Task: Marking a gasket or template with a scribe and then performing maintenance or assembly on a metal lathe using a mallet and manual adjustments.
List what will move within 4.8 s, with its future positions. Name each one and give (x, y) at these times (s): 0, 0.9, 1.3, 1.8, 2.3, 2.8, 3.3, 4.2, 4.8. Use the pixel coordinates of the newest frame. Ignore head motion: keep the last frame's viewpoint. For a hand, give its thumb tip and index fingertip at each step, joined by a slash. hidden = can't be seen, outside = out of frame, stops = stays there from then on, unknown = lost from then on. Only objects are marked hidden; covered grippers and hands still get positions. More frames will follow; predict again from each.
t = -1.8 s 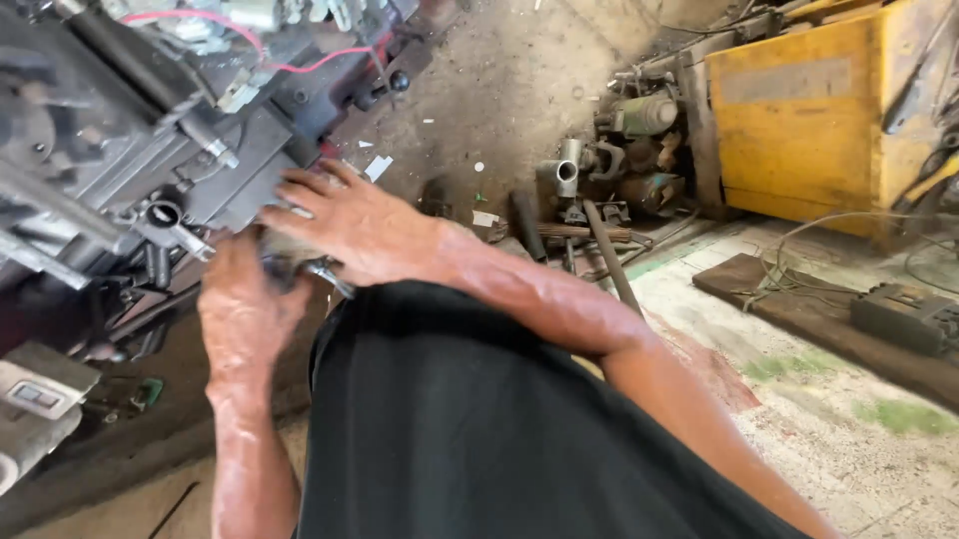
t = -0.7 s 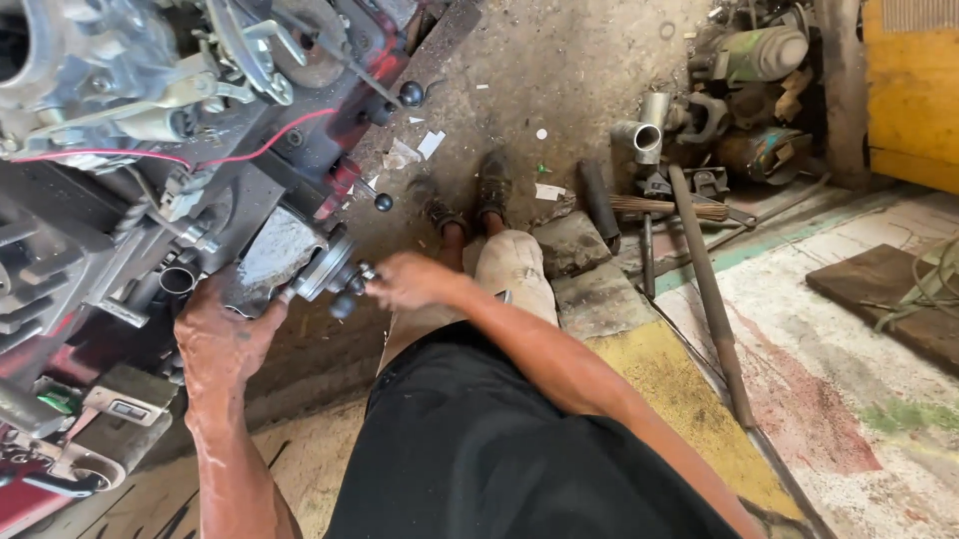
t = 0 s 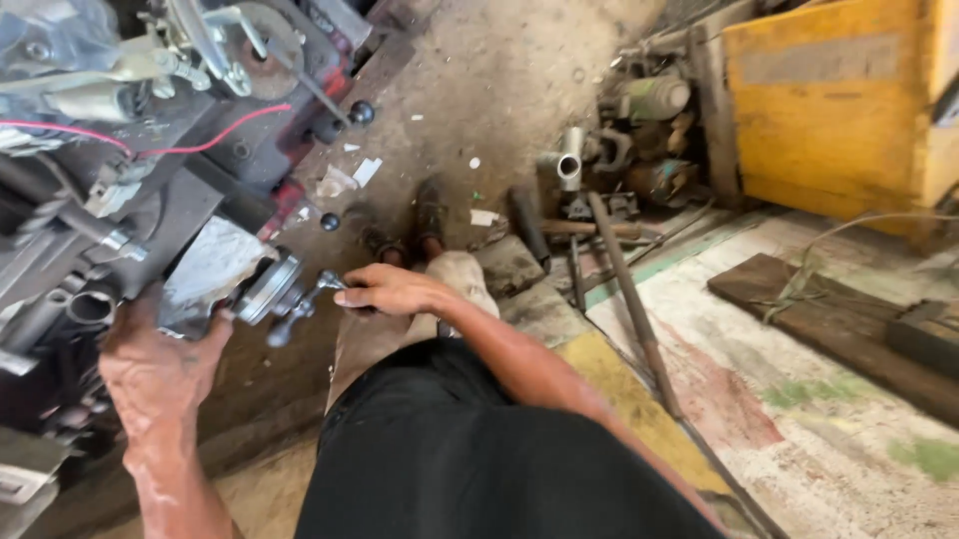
dark metal cylinder piece: (183, 316) (186, 315) (189, 308) (167, 328) (178, 327) (154, 505) outside hidden hidden
left hand: (224, 311)/(159, 288) (218, 294)/(153, 273) (234, 288)/(160, 266) (193, 292)/(203, 302) (201, 316)/(185, 297) (155, 487)/(150, 479) outside outside outside
right hand: (335, 297)/(364, 311) (312, 309)/(321, 328) (323, 307)/(327, 317) (276, 353)/(308, 360) (286, 360)/(322, 359) (327, 309)/(346, 314) (306, 341)/(337, 328) outside outside

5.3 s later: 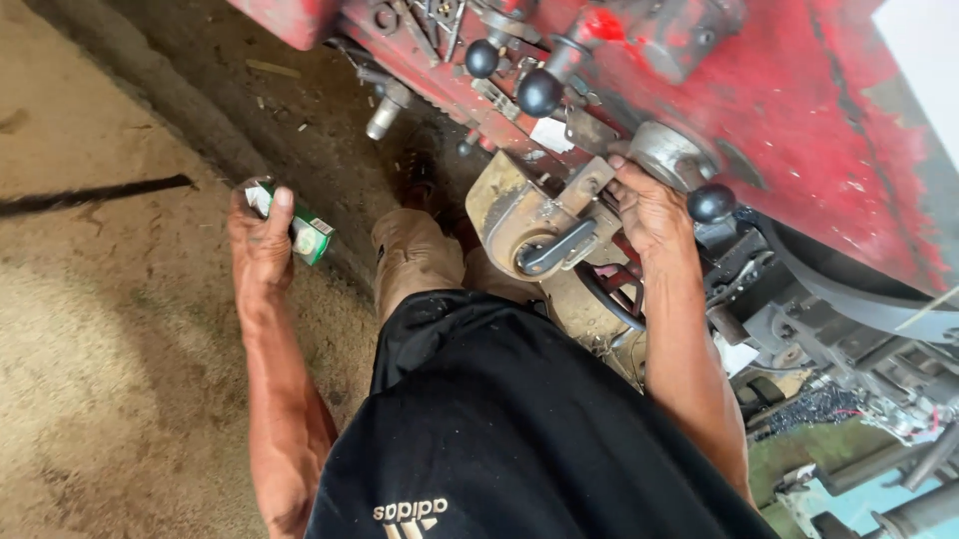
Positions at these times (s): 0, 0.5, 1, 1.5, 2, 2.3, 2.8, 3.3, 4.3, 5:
green and white cigarette pack: (295, 228) (334, 228) (356, 226) (351, 217) (313, 202) (324, 231) outside hidden hidden hidden
small metal punch tool: hidden hidden hidden hidden (608, 155) (690, 276) (635, 358) (688, 440) (745, 488) (730, 485)
left hand: (287, 190)/(264, 186) (350, 213)/(314, 191) (367, 215)/(345, 190) (356, 202)/(332, 176) (296, 188)/(281, 176) (281, 198)/(300, 163) unknown
right hand: (604, 157)/(616, 149) (605, 178)/(625, 171) (575, 154)/(584, 125) (573, 136)/(578, 118) (616, 166)/(618, 163) (682, 276)/(684, 263) (630, 358)/(624, 336) (692, 448)/(693, 418) (742, 489)/(749, 476) (732, 489)/(732, 473)

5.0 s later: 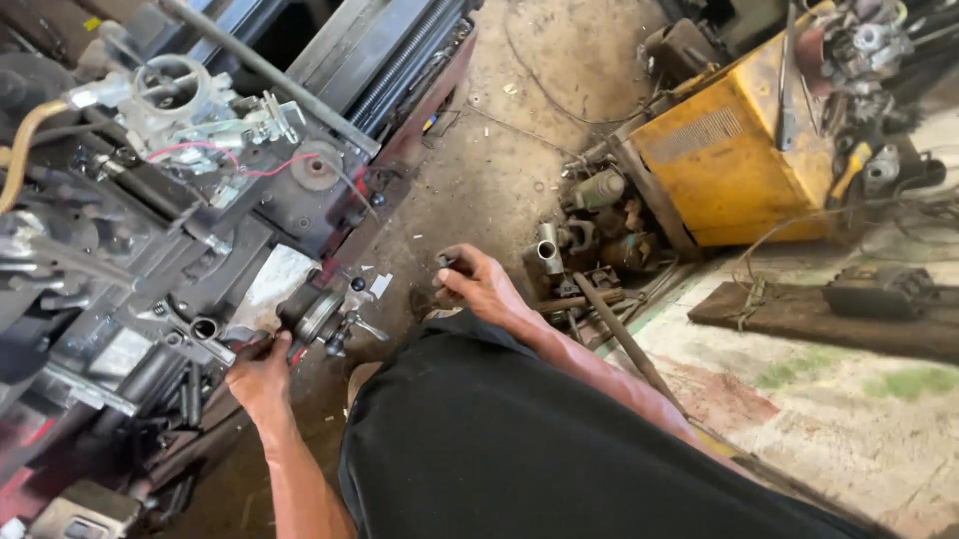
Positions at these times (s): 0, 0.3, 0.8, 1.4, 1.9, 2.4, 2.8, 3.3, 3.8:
dark metal cylinder piece: (256, 347) (259, 349) (248, 313) (253, 314) (244, 343) (249, 324) (221, 350) (241, 331) (275, 302)
small metal punch tool: (450, 264) (474, 266) (468, 254) (372, 246) (315, 244) (257, 243) (373, 228) (417, 171) (375, 59)
left hand: (289, 328)/(272, 338) (284, 331)/(273, 340) (276, 316)/(269, 324) (282, 311)/(275, 317) (269, 334)/(259, 343) (272, 321)/(263, 327) (248, 344)/(220, 347) (269, 330)/(228, 324) (299, 293)/(264, 287)
right hand: (442, 271)/(439, 255) (465, 270)/(462, 254) (459, 262)/(460, 247) (364, 257)/(361, 242) (276, 245)/(272, 243) (256, 257)/(259, 241) (366, 232)/(368, 224) (415, 169)/(413, 163) (361, 55)/(364, 63)

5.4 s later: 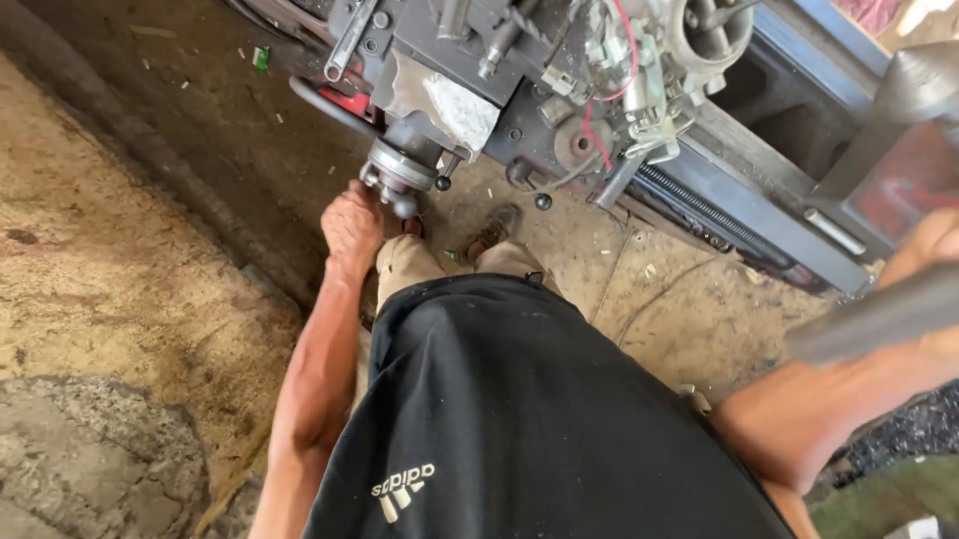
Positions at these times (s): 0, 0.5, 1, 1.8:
ball-peen hammer: hidden (655, 316) (346, 221) (206, 229)
left hand: (372, 193)/(349, 191) (366, 208)/(350, 222) (396, 267)/(429, 256) (263, 239)/(263, 257)

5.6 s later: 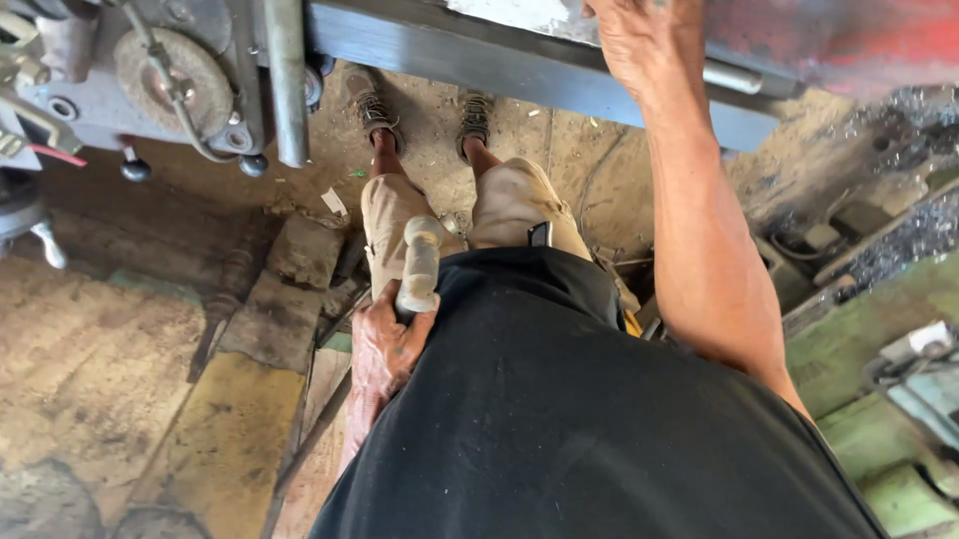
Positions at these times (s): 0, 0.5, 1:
ball-peen hammer: (418, 277) (392, 282) (377, 289)
left hand: (430, 300)/(409, 299) (422, 297)/(393, 299) (419, 297)/(415, 334)

